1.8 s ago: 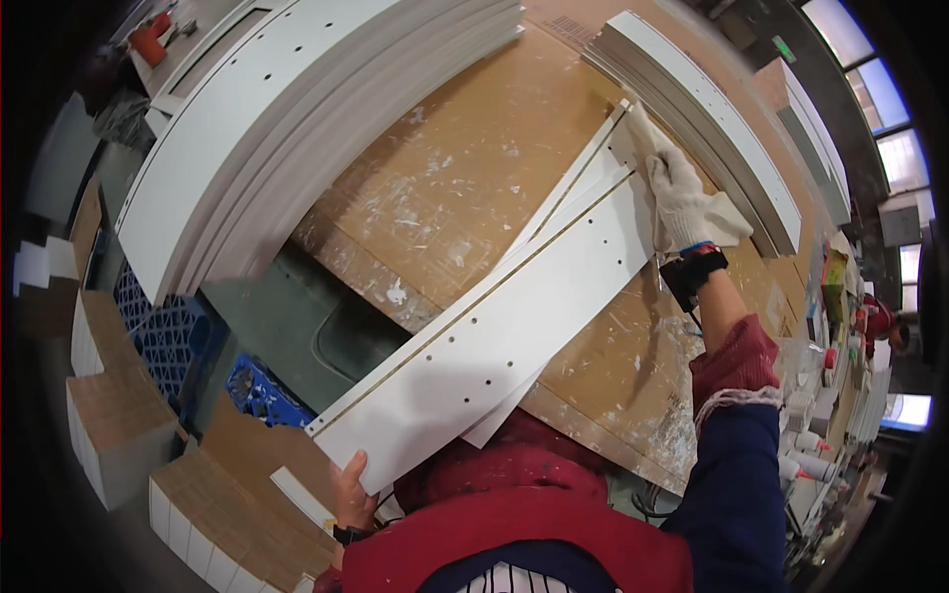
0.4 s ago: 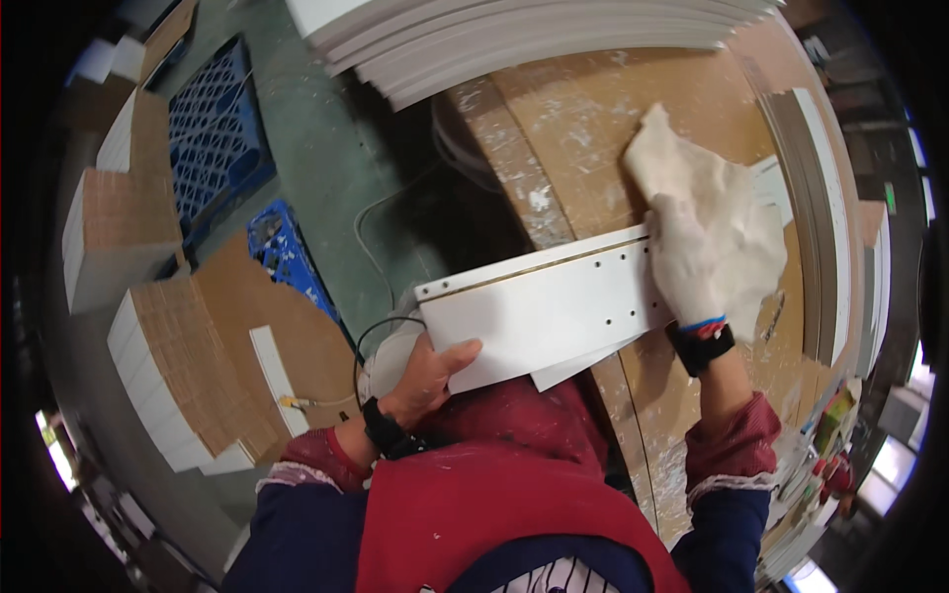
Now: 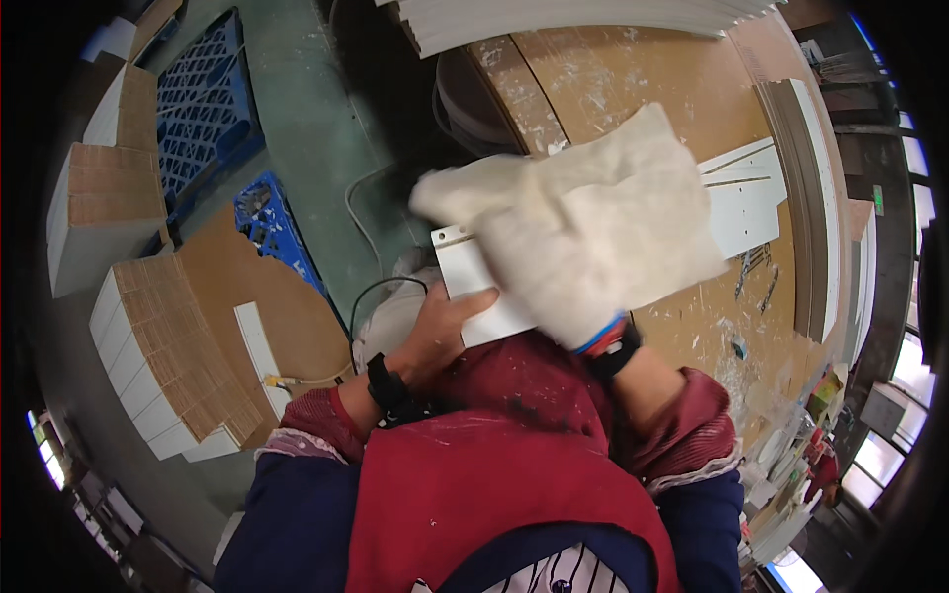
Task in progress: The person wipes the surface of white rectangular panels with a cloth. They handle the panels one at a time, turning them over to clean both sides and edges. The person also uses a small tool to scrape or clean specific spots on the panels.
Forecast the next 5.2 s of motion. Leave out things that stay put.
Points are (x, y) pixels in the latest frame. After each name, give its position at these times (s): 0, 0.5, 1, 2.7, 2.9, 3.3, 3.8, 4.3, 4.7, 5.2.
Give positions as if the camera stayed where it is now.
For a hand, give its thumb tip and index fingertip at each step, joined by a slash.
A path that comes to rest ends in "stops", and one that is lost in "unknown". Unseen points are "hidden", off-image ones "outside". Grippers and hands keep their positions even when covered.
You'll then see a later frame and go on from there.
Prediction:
white rectangular panel with groove and drilled holes: (474, 282) (676, 218) (619, 236) (601, 215) (595, 217) (662, 191) (653, 208) (642, 220) (534, 285) (592, 266)
cream wiping cloth: (608, 208) (569, 278) (733, 286) (778, 195) (780, 199) (572, 258) (574, 287) (612, 254) (624, 246) (671, 227)
left hand: (492, 293)/(499, 266) (460, 282)/(483, 258) (409, 302)/(426, 257) (430, 313)/(437, 276) (430, 310)/(436, 274) (411, 255)/(460, 255) (431, 239)/(491, 237) (462, 265)/(512, 248) (460, 262)/(513, 247) (453, 249)/(519, 256)
right hand: (526, 252)/(514, 236) (497, 330)/(487, 310) (783, 231)/(775, 226) (738, 175)/(732, 179) (734, 158)/(732, 161) (510, 330)/(500, 306) (497, 339)/(491, 319) (559, 307)/(548, 290) (580, 292)/(576, 283) (652, 248)/(651, 232)

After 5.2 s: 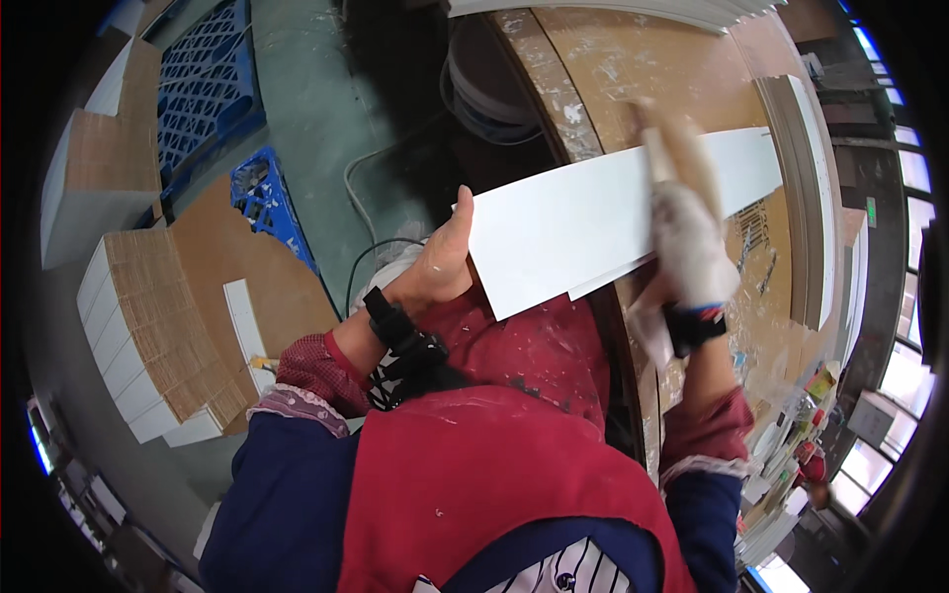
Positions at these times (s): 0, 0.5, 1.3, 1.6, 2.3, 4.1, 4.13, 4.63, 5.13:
white rectangular panel with groove and drilled holes: (608, 218) (536, 225) (614, 216) (609, 212) (504, 290) (712, 156) (509, 277) (546, 237) (714, 160)
cream wiping cloth: (679, 193) (682, 210) (760, 158) (710, 174) (569, 190) (585, 211) (590, 201) (624, 163) (594, 215)
left hand: (472, 192)/(534, 209) (472, 239)/(485, 222) (437, 199)/(496, 220) (448, 186)/(520, 204) (466, 183)/(525, 195) (484, 193)/(527, 202) (486, 193)/(529, 203) (487, 184)/(541, 203) (485, 183)/(535, 198)
right hand: (661, 212)/(660, 198) (595, 252)/(606, 195) (743, 178)/(744, 157) (682, 216)/(672, 202) (547, 278)/(520, 269) (546, 292)/(513, 281) (555, 286)/(520, 274) (583, 236)/(554, 215) (563, 289)/(522, 265)

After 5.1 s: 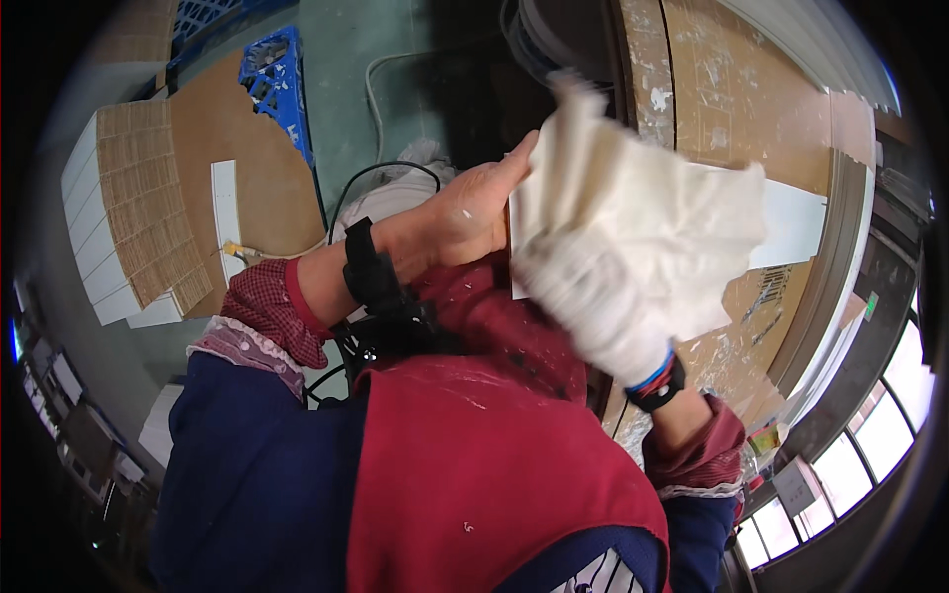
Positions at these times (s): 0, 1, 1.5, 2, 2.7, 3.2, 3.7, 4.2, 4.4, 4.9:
white rectangular panel with groove and drilled holes: (786, 225) (660, 224) (707, 192) (710, 198) (719, 228) (671, 206) (673, 200) (701, 200) stops
cream wiping cloth: (638, 215) (790, 230) (611, 244) (668, 224) (761, 313) (770, 331) stops
left hand: (529, 135)/(578, 168) (519, 129)/(567, 171) (525, 205)/(554, 174) (516, 207)/(529, 173) (491, 199)/(515, 164) (472, 145)/(477, 84) (507, 202)/(527, 178) (501, 214)/(520, 163) (502, 222)/(520, 176) (532, 229)/(554, 197)
right hand: (576, 283)/(541, 244) (765, 207)/(776, 196) (530, 311)/(504, 292) (607, 261)/(596, 237) (825, 311)/(818, 315) (753, 280)/(773, 284) (766, 262)/(781, 261) (760, 255)/(769, 243) (715, 326)/(722, 303) (713, 415)/(706, 413)

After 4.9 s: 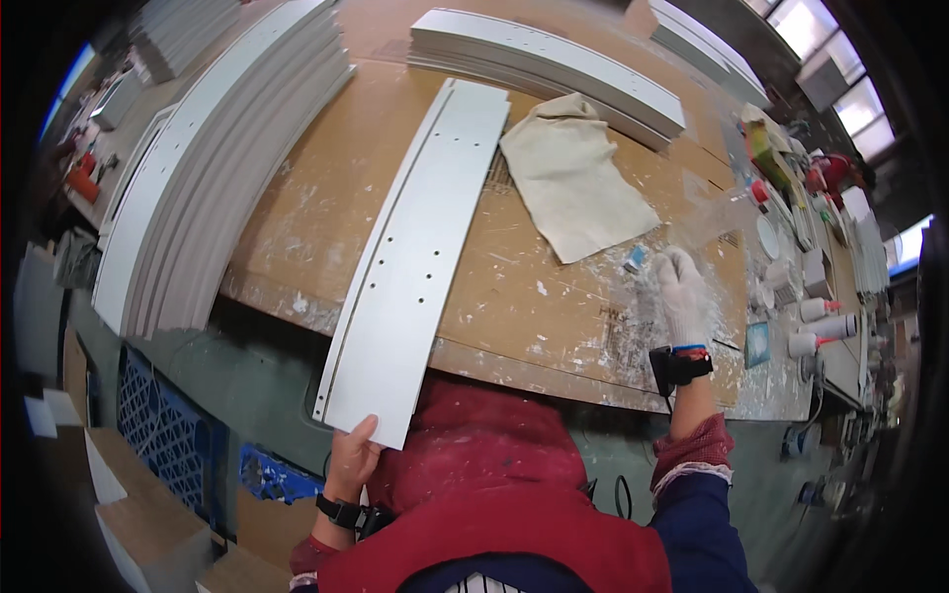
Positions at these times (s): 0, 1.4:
white rectangular panel with groove and drilled holes: (408, 259) (396, 292)
left hand: (375, 417)/(372, 386) (416, 420)/(427, 415)
right hand: (666, 258)/(671, 260) (309, 400)/(279, 395)

